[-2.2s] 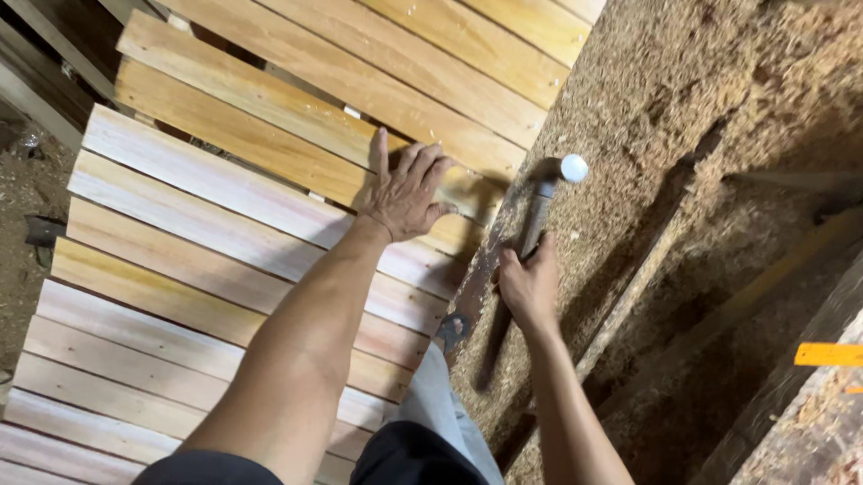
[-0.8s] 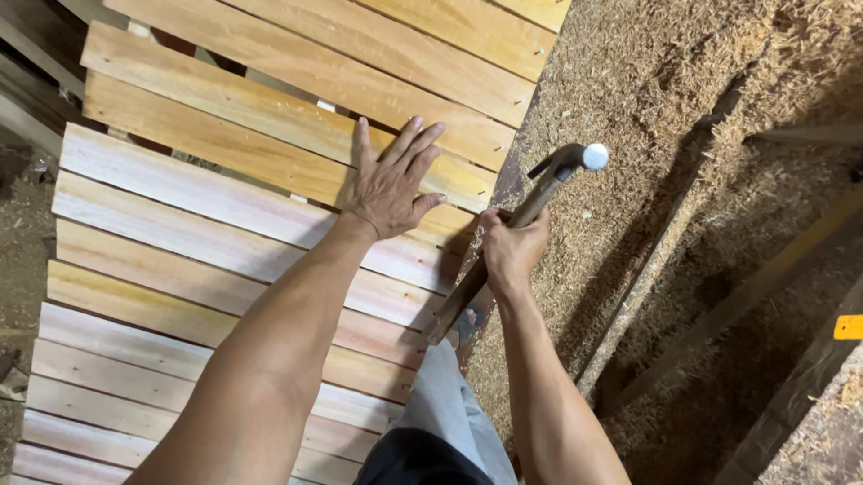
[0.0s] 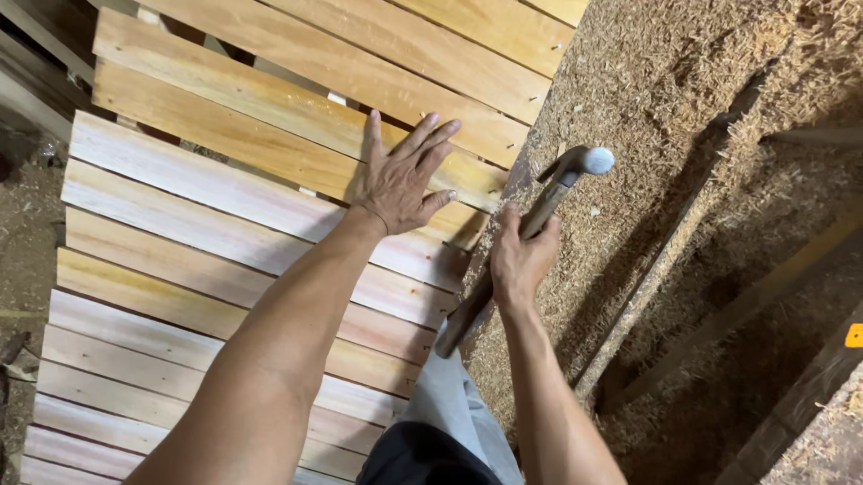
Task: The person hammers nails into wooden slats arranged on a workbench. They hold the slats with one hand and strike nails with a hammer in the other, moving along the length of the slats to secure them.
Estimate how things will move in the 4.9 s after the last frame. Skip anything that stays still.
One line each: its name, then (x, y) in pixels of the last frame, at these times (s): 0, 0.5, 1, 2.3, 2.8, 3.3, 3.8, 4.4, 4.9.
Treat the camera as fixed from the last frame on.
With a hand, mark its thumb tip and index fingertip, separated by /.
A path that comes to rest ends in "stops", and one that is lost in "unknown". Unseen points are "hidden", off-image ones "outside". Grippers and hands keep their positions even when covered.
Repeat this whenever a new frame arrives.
claw hammer: (535, 220) (558, 235) (535, 238) (556, 188) (590, 179) (567, 180) (574, 174) (578, 138) (537, 77)
left hand: (453, 194)/(448, 138) (456, 194)/(452, 144) (452, 196)/(450, 145) (458, 164)/(456, 101) (445, 150)/(441, 95) (443, 153)/(440, 97) (445, 149)/(440, 92) (470, 118)/(454, 65) (435, 104)/(376, 67)
right hand: (512, 211)/(524, 222) (544, 242)/(558, 228) (528, 252)/(533, 240) (539, 201)/(562, 147) (571, 195)/(611, 146) (552, 208)/(596, 147) (562, 205)/(602, 145) (568, 155)/(586, 99) (526, 106)/(507, 66)

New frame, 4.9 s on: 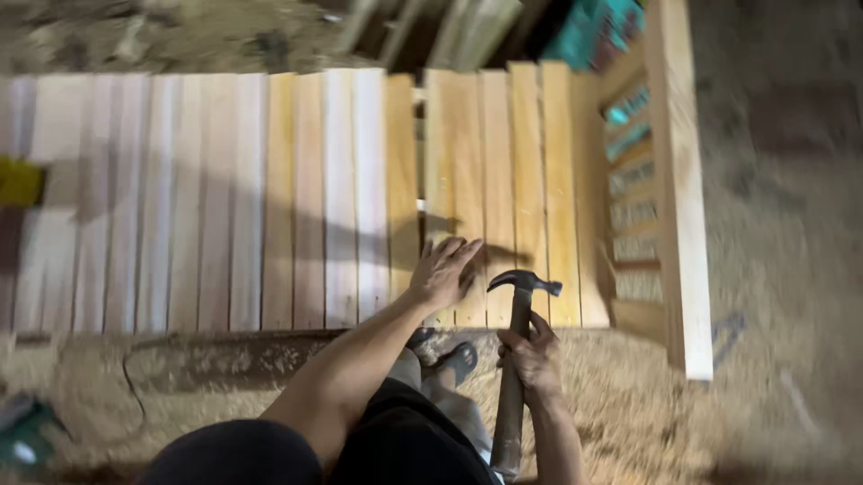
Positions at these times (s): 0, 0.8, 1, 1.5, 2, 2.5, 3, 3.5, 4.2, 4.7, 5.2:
claw hammer: (519, 330) (430, 287) (419, 296) (404, 321) (463, 359) (541, 427) (601, 426) (582, 386) (509, 373) (489, 350) (472, 371)
pale yellow streaked wooden slat: (438, 195) (438, 195) (438, 195) (438, 195) (438, 195) (438, 195) (438, 195) (438, 195) (442, 198) (441, 213) (439, 202)
left hand: (478, 276)/(483, 235) (367, 236)/(353, 202) (338, 237)/(328, 202) (334, 253)/(329, 216) (435, 293)/(449, 257) (528, 301)/(560, 273) (545, 318)/(574, 287) (543, 314)/(573, 282) (434, 276)/(465, 247) (431, 275)/(456, 253) (426, 278)/(463, 257)
right hand: (501, 331)/(518, 310) (411, 292)/(420, 278) (404, 294)/(415, 281) (393, 329)/(405, 301) (441, 373)/(444, 369) (517, 430)/(507, 433) (565, 425)/(557, 419) (561, 396)/(544, 397) (487, 382)/(474, 387) (460, 362)/(451, 368) (448, 374)/(434, 382)

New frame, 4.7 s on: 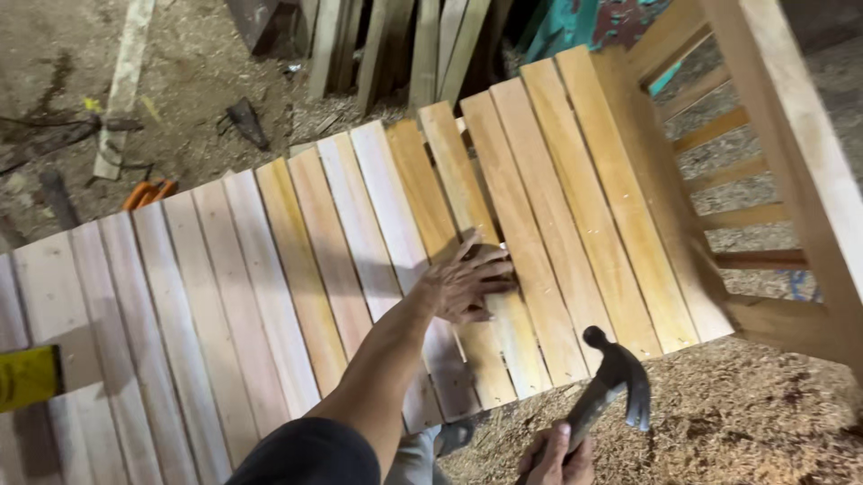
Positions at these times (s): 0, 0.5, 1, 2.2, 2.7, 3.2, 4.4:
claw hammer: (593, 397) (587, 434) (570, 392) (551, 396) hidden hidden (548, 379)
left hand: (495, 325)/(512, 287) (491, 330)/(523, 291) (484, 154)/(478, 113) (511, 83)/(499, 77) (529, 70)/(519, 79) (573, 56)/(565, 50) (424, 112)/(424, 112)
right hand: (565, 421)/(555, 429) (561, 447)/(546, 458) (537, 406)/(523, 412) (518, 416)/(507, 414) unknown

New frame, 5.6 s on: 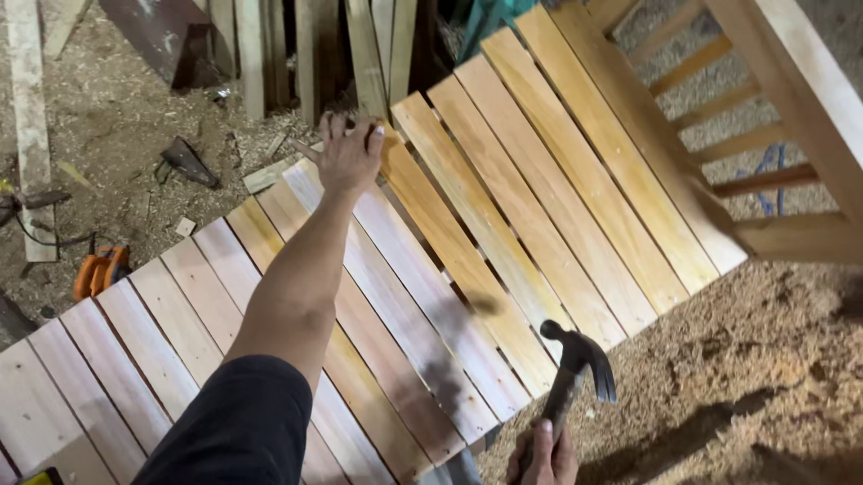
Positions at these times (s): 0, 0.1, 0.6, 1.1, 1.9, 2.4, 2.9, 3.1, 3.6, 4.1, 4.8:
claw hammer: (564, 388) (567, 384) (570, 385) (561, 372) (576, 392) (606, 435) (643, 449) (645, 429) (759, 390) (758, 371) (695, 383)
left hand: (379, 123)/(371, 113) (377, 117)/(369, 102) (369, 124)/(361, 109) (348, 134)/(337, 124) (375, 168)/(348, 137) (557, 297)/(563, 255) (605, 306)/(630, 269) (611, 311)/(627, 272) (606, 318)/(616, 278) stops
right hand: (545, 421)/(533, 422) (550, 419)/(538, 419) (552, 419)/(542, 421) (547, 403)/(537, 403) (563, 421)/(546, 431) (571, 446)/(568, 453) (602, 455)/(602, 461) (612, 443)/(602, 449) (710, 407)/(691, 405) (715, 362)/(708, 355) (665, 383)/(652, 375)

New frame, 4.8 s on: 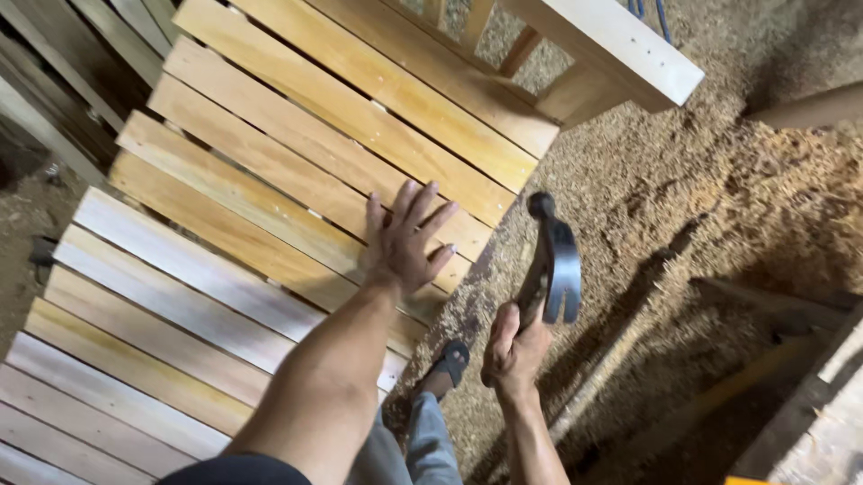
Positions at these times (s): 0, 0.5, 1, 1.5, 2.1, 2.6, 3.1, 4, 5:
claw hammer: (542, 276) (492, 293) (529, 355) (480, 318) (488, 352) (446, 380) (466, 420) (413, 427) (391, 468)
left hand: (453, 249)/(449, 200) (449, 251)/(451, 201) (451, 237)/(455, 195) (455, 231)/(457, 187) (416, 280)/(422, 239) (418, 283)/(423, 240) (389, 326)/(393, 285) (390, 332)/(389, 285) (341, 398)/(346, 351)
right hand: (509, 290)/(508, 283) (485, 315)/(479, 319) (486, 361)/(477, 358) (470, 341)/(463, 351) (459, 378)/(451, 377) (441, 412)/(436, 415) (438, 455)/(429, 447) (405, 463)/(402, 458) outside

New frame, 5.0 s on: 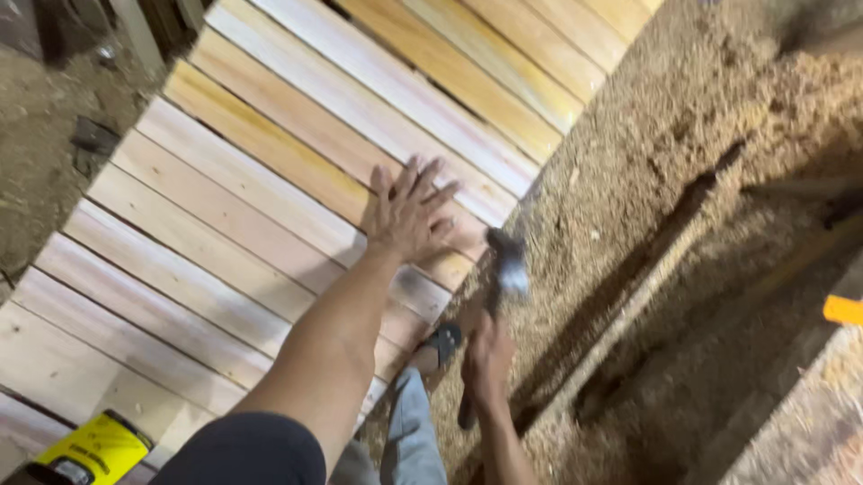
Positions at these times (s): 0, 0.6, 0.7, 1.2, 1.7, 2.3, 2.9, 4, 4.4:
claw hammer: (498, 296) (511, 333) (469, 326) (471, 314) (487, 344) (441, 370) (431, 411) (400, 433) (378, 456)
left hand: (453, 221)/(459, 178) (452, 220)/(457, 178) (439, 238)/(443, 197) (408, 282)/(415, 239) (410, 281)/(416, 237) (414, 281)/(417, 235) (409, 276)/(408, 232) (343, 388)/(349, 346) (336, 406)/(343, 360)
right hand: (490, 317)/(477, 324) (476, 353)/(467, 355) (462, 353)/(459, 347) (464, 339)/(452, 350) (460, 379)/(445, 382) (432, 401)/(421, 412) (422, 426)/(411, 444) (392, 472)/(382, 479) outside

